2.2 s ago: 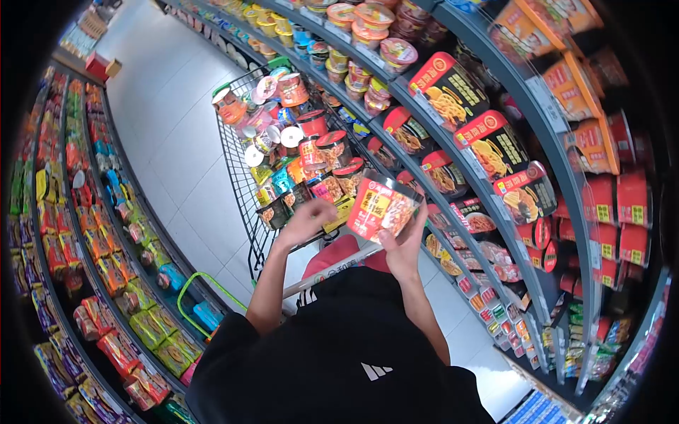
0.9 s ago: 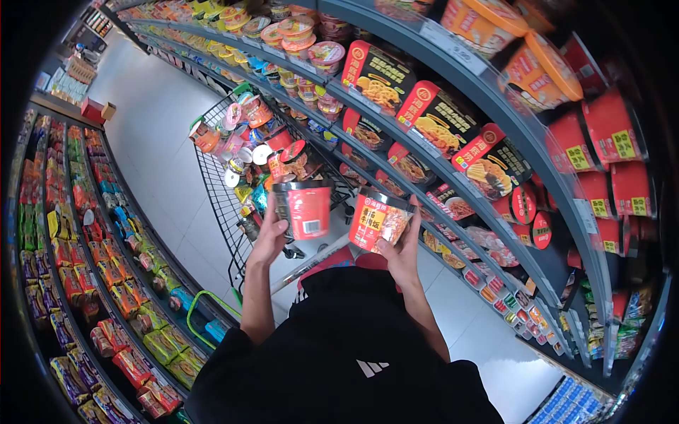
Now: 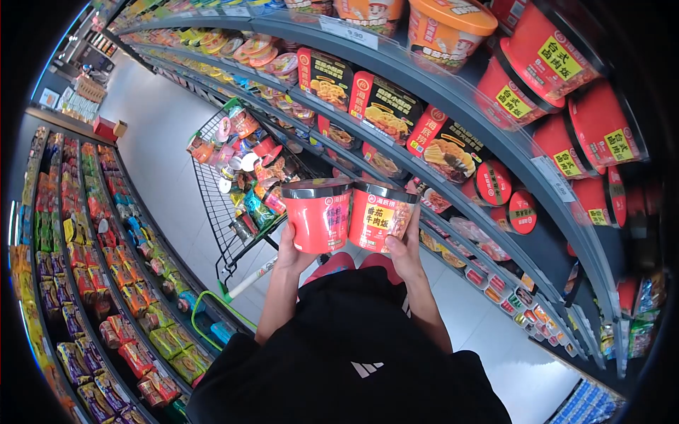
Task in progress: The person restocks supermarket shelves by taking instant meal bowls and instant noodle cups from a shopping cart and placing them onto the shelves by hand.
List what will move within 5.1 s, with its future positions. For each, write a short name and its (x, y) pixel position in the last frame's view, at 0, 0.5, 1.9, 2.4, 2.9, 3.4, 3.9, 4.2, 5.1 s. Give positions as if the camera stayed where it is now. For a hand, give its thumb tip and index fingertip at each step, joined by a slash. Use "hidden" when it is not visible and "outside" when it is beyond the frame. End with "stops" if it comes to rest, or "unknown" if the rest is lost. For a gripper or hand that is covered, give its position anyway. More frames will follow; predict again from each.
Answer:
red instant rice cup with yellow tomato beef label: (381, 217) (368, 227) (498, 352) (502, 355) (523, 327) (491, 289) (484, 255) (513, 208) (502, 181)
red instant rice cup with purple label: (317, 216) (308, 221) (574, 284) stops
left hand: (284, 223)/(316, 199) (268, 221)/(294, 201) (564, 302)/(585, 275) (560, 297)/(583, 270) (534, 312)/(548, 276) (488, 306)/(501, 262) (421, 266)/(420, 219) (331, 238)/(321, 206) (296, 261)/(287, 253)
right hand: (384, 237)/(411, 185) (365, 247)/(402, 195) (502, 358)/(507, 358) (505, 361)/(510, 363) (530, 338)/(534, 331) (493, 299)/(510, 285) (471, 274)/(509, 252) (496, 218)/(538, 206) (459, 218)/(503, 215)

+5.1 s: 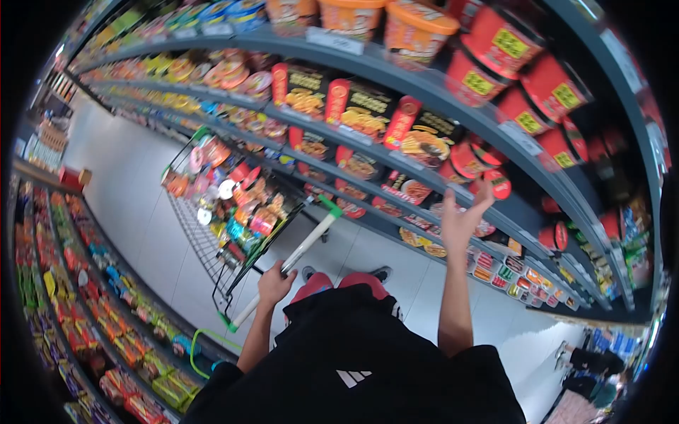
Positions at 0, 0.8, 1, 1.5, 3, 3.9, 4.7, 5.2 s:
red instant rice cup with black rim: hidden (249, 220) (263, 221) (246, 222) (263, 226) (404, 243) (501, 276) (553, 260)
red instant rice cup with yellow label: hidden (241, 197) (241, 197) (241, 197) (217, 223) (365, 218) (519, 188) (509, 186)
wire shopping cart with green trim: (239, 212) (225, 214) (224, 212) (221, 208) (233, 210) stops
left hand: (296, 272)/(285, 267) (253, 237)/(240, 225) (268, 218)/(242, 215) (251, 223)/(233, 220) (217, 232)/(226, 231) (362, 250)/(348, 209) (520, 204)/(510, 166) (510, 199)/(503, 164)
right hand: (448, 190)/(484, 180) (285, 242)/(281, 225) (287, 243)/(280, 225) (275, 238)/(282, 212) (258, 236)/(278, 211) (403, 245)/(415, 235) (507, 279)/(509, 274) (548, 265)/(563, 261)

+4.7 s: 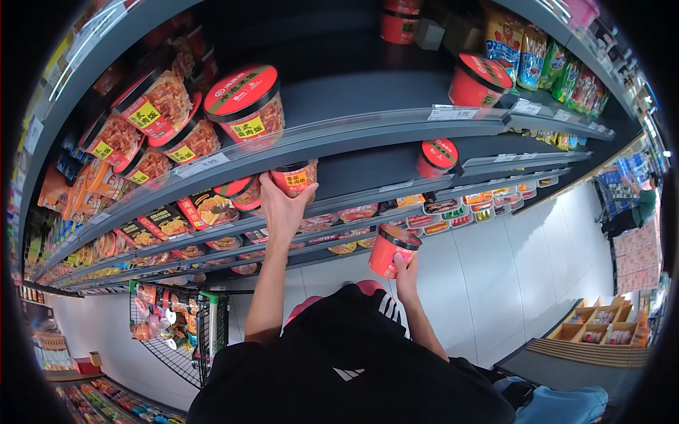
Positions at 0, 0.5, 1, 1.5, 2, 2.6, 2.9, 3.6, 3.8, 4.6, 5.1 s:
red instant rice cup with black rim: (394, 251) (436, 193) (398, 162) stops
red instant rice cup with purple label: (204, 363) (204, 363) (204, 363) (204, 363) (204, 363) (204, 363) (204, 363) (204, 363) (204, 363) (178, 353) (183, 331)
left hand: (315, 186)/(269, 165) (308, 188)/(262, 171) (312, 197)/(264, 177) (303, 228)/(268, 207) (289, 268)/(259, 249) (264, 297)/(236, 284) (208, 343)/(188, 344) (207, 356)/(196, 354) (194, 355)/(191, 355) (183, 353)/(174, 356) (171, 332)/(161, 324)
right hand: (395, 253)/(402, 242) (422, 209)/(448, 183) (387, 175)/(413, 146) (386, 176)/(421, 148) (390, 175)/(427, 156) (393, 176)/(423, 161) (365, 219)/(374, 214) (206, 350)/(195, 342) (214, 353)/(206, 346) (206, 351)/(199, 342) (187, 349)/(183, 311)

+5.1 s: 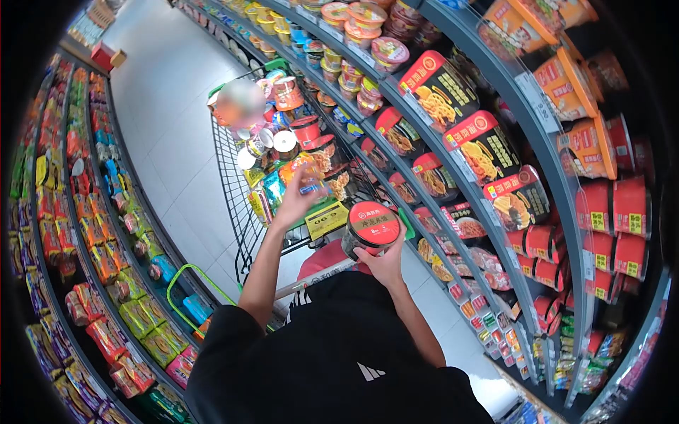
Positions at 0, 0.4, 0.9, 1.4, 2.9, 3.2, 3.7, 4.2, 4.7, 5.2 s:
red instant rice cup with purple label: (371, 231) (391, 242) (414, 243) (411, 240) (499, 320) (510, 328) (508, 334) (506, 337) (512, 336) (541, 346)
red instant rice cup with yellow braised pork label: (324, 154) (320, 151) (312, 175) (329, 228) (455, 271) (489, 297) (604, 318) (629, 307) (627, 292) (626, 290)
left hand: (325, 192)/(314, 164) (328, 156)/(309, 142) (316, 173)/(305, 163) (284, 214)/(350, 193) (453, 261)/(468, 257) (498, 297)/(501, 275) (591, 341)/(625, 316) (621, 324)/(642, 316) (626, 307)/(643, 304) (630, 307)/(638, 302)
right hand: (352, 250)/(391, 214) (368, 257)/(413, 235) (398, 250)/(428, 236) (412, 244)/(420, 228) (502, 329)/(488, 300) (512, 337)/(499, 306) (506, 340)/(502, 317) (504, 341)/(501, 320) (512, 342)/(505, 318) (541, 352)/(539, 327)

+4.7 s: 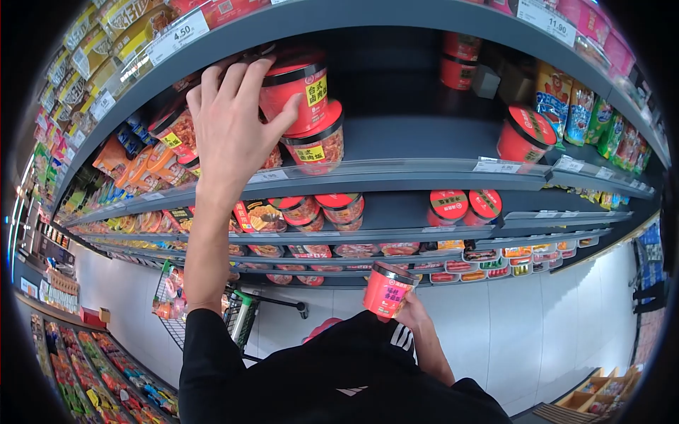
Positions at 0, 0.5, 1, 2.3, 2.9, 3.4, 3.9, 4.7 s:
red instant rice cup with purple label: (388, 290) (412, 264) (424, 245) (470, 199) (495, 202) (494, 200) (477, 199) hidden
left hand: (295, 99)/(269, 61) (296, 90)/(292, 66) (279, 88)/(286, 68) (289, 133)/(298, 109) (298, 143)/(301, 125) (293, 156)/(301, 136) (230, 260)/(231, 249) (203, 344)/(216, 345)
right hand: (407, 292)/(383, 279) (441, 263)/(407, 246) (431, 254)/(435, 230) (453, 198)/(481, 175) (492, 205)/(512, 180) (487, 200)/(513, 181) (445, 238)/(461, 231) (215, 370)/(211, 365)

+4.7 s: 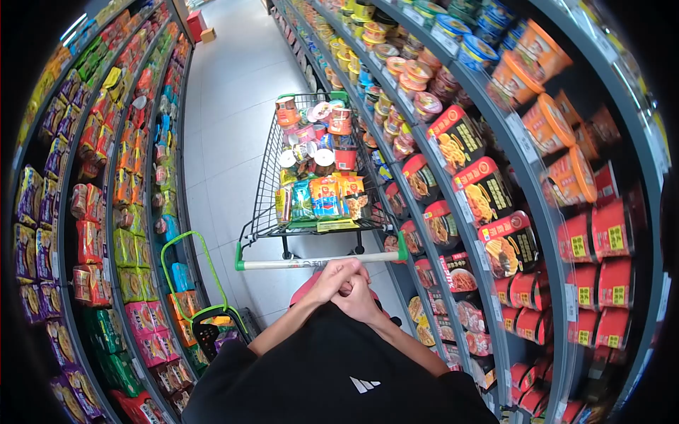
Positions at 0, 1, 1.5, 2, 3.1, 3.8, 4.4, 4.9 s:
red instant rice cup with black rim: (346, 159) (346, 159) (346, 159) (346, 159) (344, 154) (356, 220) (419, 225) (490, 296)
left hand: (354, 260)/(362, 275) (329, 211)/(333, 240) (340, 226)/(344, 254) (347, 200)/(352, 229) (345, 159)/(338, 152) (338, 201)/(338, 190) (317, 204)/(322, 217) (353, 254)/(352, 251)
right hand: (329, 291)/(333, 284) (298, 246)/(304, 226) (291, 257)/(313, 278) (317, 221)/(325, 240) (357, 236)/(362, 234) (346, 219)/(378, 208) (423, 231)/(435, 214) (503, 285)/(496, 236)

